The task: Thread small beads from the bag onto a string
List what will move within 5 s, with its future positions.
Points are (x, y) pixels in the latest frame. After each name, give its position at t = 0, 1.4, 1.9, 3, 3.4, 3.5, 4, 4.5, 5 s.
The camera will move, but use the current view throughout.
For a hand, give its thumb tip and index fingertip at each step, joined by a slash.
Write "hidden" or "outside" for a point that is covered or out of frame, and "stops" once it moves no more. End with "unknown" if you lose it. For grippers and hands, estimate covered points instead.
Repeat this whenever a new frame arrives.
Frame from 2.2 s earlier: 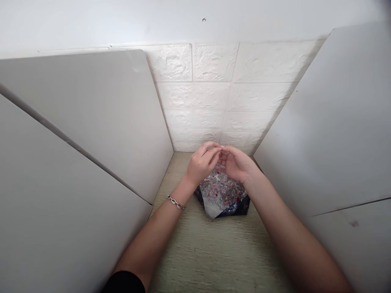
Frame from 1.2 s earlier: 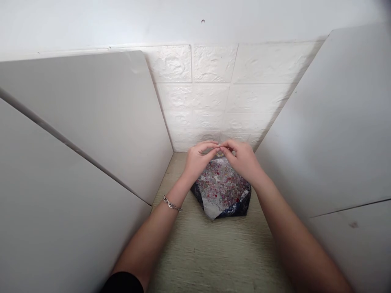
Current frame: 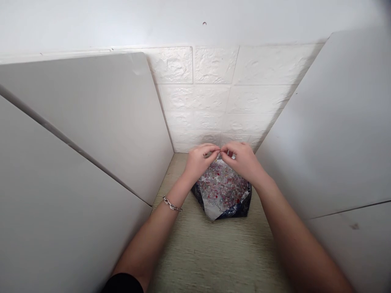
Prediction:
thin string with small beads: (218, 156) (218, 156) (213, 153) (212, 155) (209, 156) (209, 156) (209, 162) (214, 162) (210, 162)
left hand: (218, 152)/(222, 151) (216, 153)/(218, 154) (213, 147)/(214, 150) (215, 147)/(215, 148) (210, 146)/(210, 148) (210, 146)/(210, 147) (216, 151)/(215, 153) (219, 154)/(220, 158) (213, 156)/(213, 162)
right hand: (222, 153)/(220, 157) (228, 156)/(216, 154) (214, 156)/(210, 148) (214, 157)/(212, 163) (213, 157)/(214, 165) (213, 158)/(215, 166) (220, 151)/(216, 148) (224, 148)/(220, 151) (224, 149)/(221, 149)

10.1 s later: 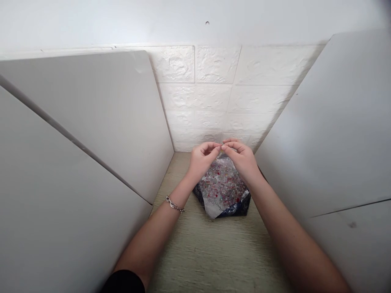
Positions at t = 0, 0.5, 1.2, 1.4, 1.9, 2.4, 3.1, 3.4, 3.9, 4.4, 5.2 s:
left hand: (221, 147)/(221, 148) (221, 148)/(219, 150) (220, 149)/(221, 151) (220, 150)/(222, 151) (221, 151)/(225, 150) (219, 149)/(221, 153) (218, 151)/(218, 158) (220, 152)/(223, 155) stops

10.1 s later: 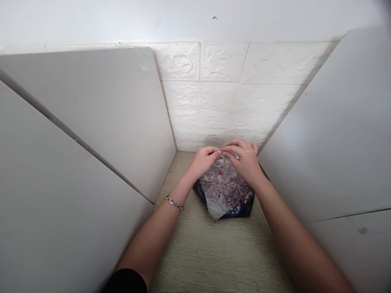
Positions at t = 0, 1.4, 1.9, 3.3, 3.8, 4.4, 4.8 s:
thin string with small beads: (222, 156) (223, 155) (220, 155) (221, 156) (214, 161) (217, 160) (220, 158)
left hand: (223, 152)/(224, 156) (223, 153)/(223, 155) (221, 156)/(221, 160) (223, 154)/(219, 162) (216, 156)/(216, 161) (216, 157)/(216, 162) (222, 156)/(221, 157)
right hand: (224, 152)/(220, 152) (231, 150)/(229, 153) (225, 155)/(223, 156) (225, 155)/(222, 157) (225, 154)/(223, 154) (221, 159)/(220, 161) (223, 155)/(222, 158)

